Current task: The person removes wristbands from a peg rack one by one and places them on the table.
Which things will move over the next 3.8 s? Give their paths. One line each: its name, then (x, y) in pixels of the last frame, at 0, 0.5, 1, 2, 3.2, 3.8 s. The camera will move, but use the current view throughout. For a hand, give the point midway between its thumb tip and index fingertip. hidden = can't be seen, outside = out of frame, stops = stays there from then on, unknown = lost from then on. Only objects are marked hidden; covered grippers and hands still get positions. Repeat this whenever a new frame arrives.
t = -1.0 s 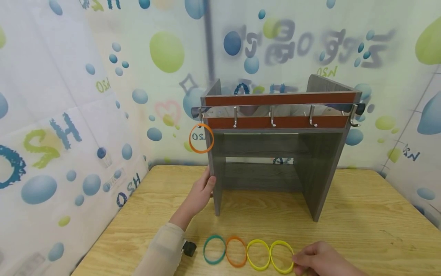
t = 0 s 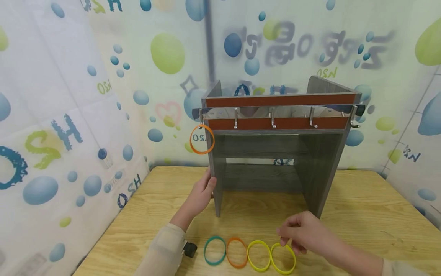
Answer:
orange wristband: (202, 140) (202, 140) (202, 140) (202, 140) (197, 146) (226, 200)
right hand: (273, 236) (251, 214) (232, 190) (205, 152) (203, 153) (235, 203)

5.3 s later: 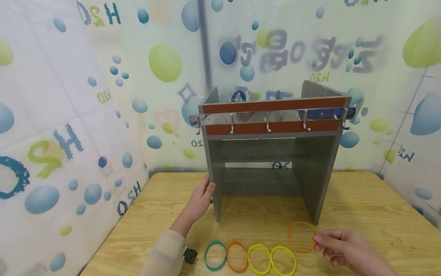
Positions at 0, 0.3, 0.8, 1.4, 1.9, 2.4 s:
orange wristband: (303, 237) (305, 240) (313, 246) (310, 254) (309, 256) (309, 259)
right hand: (311, 240) (313, 244) (320, 249) (317, 255) (316, 258) (316, 260)

